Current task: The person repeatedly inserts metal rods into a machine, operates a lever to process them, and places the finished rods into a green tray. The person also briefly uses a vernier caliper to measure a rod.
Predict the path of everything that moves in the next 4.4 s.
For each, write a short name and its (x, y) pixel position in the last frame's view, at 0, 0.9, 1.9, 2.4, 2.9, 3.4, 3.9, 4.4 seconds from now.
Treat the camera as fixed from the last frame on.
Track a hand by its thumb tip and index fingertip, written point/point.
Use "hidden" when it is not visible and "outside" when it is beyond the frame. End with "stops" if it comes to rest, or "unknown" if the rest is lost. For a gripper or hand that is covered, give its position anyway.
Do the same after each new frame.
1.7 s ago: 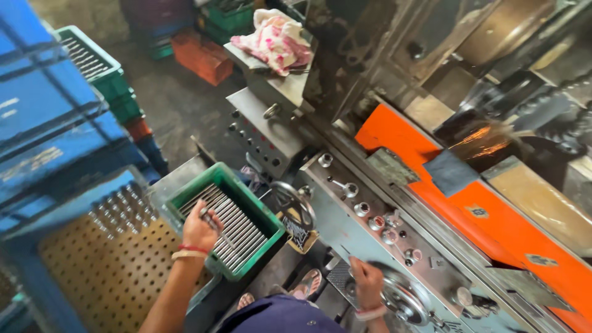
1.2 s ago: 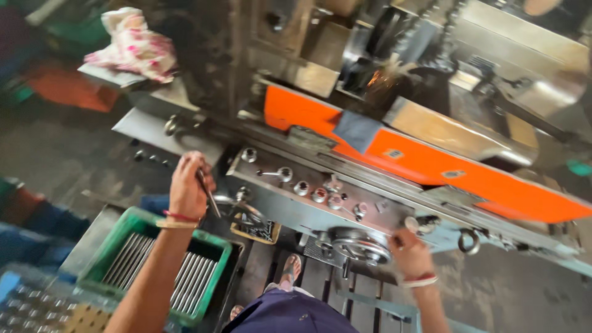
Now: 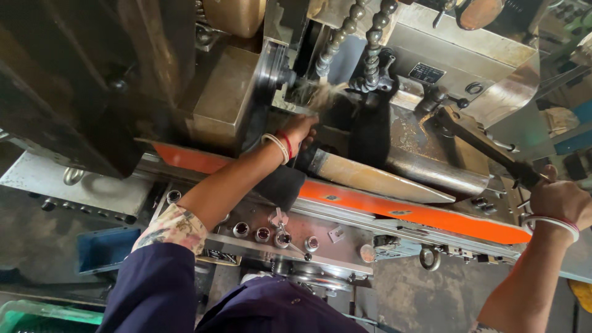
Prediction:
left hand: (319, 116)/(316, 121) (324, 125)/(322, 126) (337, 100)/(333, 101) (338, 80)/(337, 86) (324, 76)/(328, 82) (317, 74)/(328, 82) (310, 68)/(311, 67) (310, 76)/(316, 82)
right hand: (550, 171)/(555, 198) (553, 173)/(553, 197) (554, 171)/(554, 197) (557, 175)/(559, 201) (559, 181)/(561, 206) (561, 185)/(565, 211) (563, 176)/(566, 210) (564, 183)/(565, 210)

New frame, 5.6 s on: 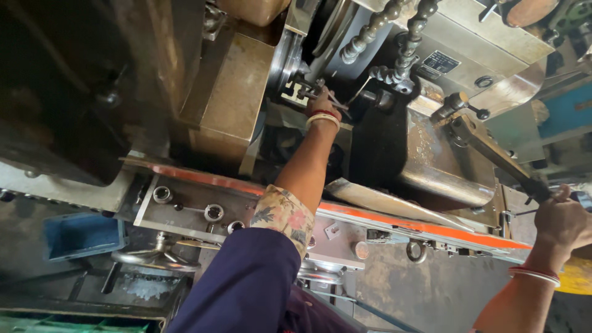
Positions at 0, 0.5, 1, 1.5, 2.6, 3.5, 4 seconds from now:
steel rod: (337, 105) (338, 87) (344, 88) (344, 88) hidden hidden hidden
steel rod: (324, 98) (322, 90) (335, 92) hidden outside outside outside
small metal clamp: (307, 93) (303, 89) (304, 86) hidden (21, 329) outside hidden
left hand: (321, 76)/(321, 80) (320, 70)/(318, 66) (318, 65)/(321, 65) (317, 105)/(306, 101) (10, 303)/(29, 313) outside outside
right hand: (566, 188)/(559, 210) (562, 189)/(556, 215) (554, 215)/(575, 209) (213, 241)/(211, 217) (39, 304)/(62, 314) outside outside

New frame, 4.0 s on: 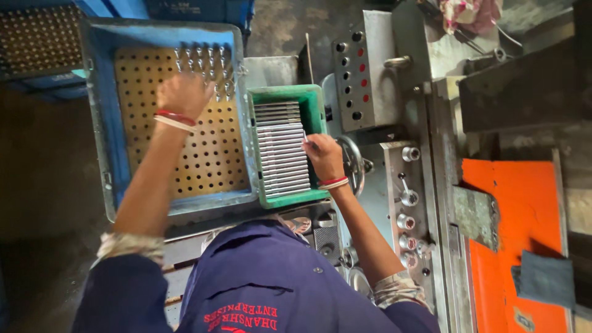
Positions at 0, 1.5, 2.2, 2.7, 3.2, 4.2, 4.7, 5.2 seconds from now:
steel rod: (305, 141) (315, 167) (317, 182) (295, 166) (337, 154) (544, 265) hidden hidden
small metal clamp: hidden (318, 164) (323, 196) (304, 135) (352, 135) hidden hidden hidden
left hand: (217, 85)/(197, 90) (338, 169)/(329, 164) (344, 176)/(330, 190) (303, 118)/(305, 131) (366, 123)/(367, 126) outside (569, 271)/(562, 270) (560, 272)/(554, 269)
right hand: (303, 145)/(306, 140) (328, 209)/(328, 215) (326, 209)/(327, 229) (363, 228)/(356, 237) outside outside outside outside

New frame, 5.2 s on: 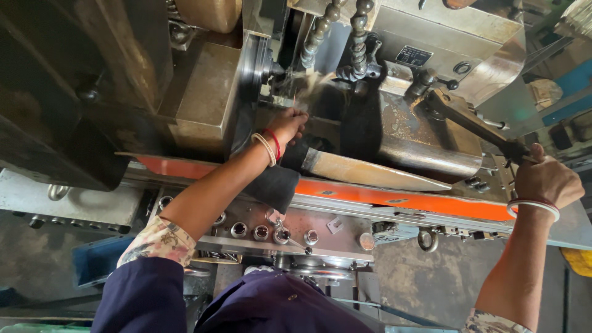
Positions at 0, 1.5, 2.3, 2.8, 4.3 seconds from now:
steel rod: hidden (325, 83) (325, 83) (325, 83) (300, 90)
steel rod: hidden (308, 133) (317, 106) (312, 106) hidden
small metal clamp: hidden hidden (294, 76) (294, 76) (290, 89)
left hand: (307, 116)/(306, 117) (321, 79)/(324, 88) (310, 63)/(314, 72) (312, 65)/(314, 75) (325, 85)/(314, 85)
right hand: (538, 153)/(539, 172) (543, 151)/(544, 173) (546, 157)/(545, 178) (548, 157)/(551, 176) (553, 144)/(548, 163)

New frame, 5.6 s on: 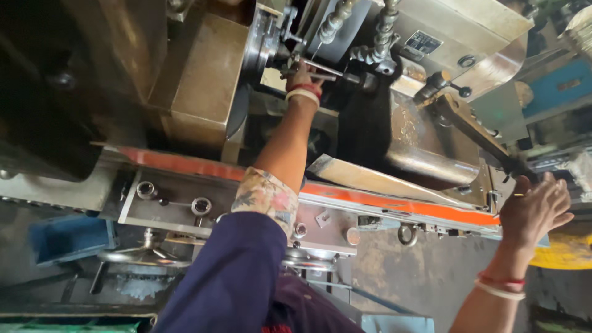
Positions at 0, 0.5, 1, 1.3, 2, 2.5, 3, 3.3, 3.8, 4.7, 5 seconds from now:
steel rod: (320, 77) (283, 88) (182, 208) (122, 280) outside outside outside outside outside hidden hidden
small metal clamp: (289, 70) (210, 136) (92, 233) outside outside outside outside outside outside outside outside
left hand: (297, 52)/(300, 52) (313, 84)/(298, 80) (0, 261)/(11, 270) outside outside outside outside outside outside outside outside
right hand: (522, 174)/(551, 174) (216, 236)/(214, 220) (130, 245)/(138, 235) (6, 299)/(32, 313) outside outside outside outside outside outside outside

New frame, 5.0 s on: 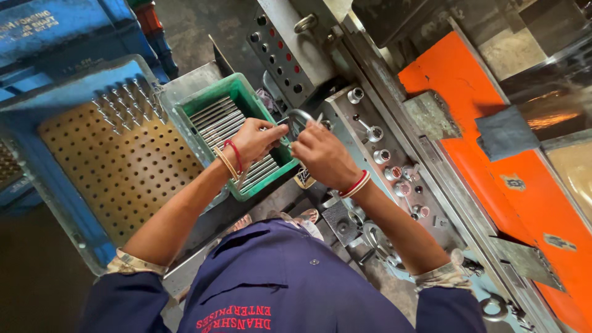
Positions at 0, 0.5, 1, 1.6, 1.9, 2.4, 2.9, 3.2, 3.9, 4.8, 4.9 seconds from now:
steel rod: (248, 166) (269, 118) (239, 141) (543, 53) (524, 112) hidden hidden hidden hidden (529, 137) (535, 137)
small metal clamp: (276, 128) (282, 125) (238, 119) (574, 23) hidden hidden hidden hidden hidden hidden hidden
left hand: (286, 126)/(281, 142) (282, 106)/(284, 120) (236, 104)/(239, 105) outside (584, 75)/(580, 77) (539, 127)/(534, 128) (540, 132)/(534, 133) (539, 138)/(533, 138) (533, 140)/(527, 141) (585, 97)/(579, 103) (586, 90)/(581, 97)
right hand: (293, 155)/(295, 147) (298, 146)/(301, 164) (373, 247)/(378, 254) outside outside outside outside outside outside outside outside

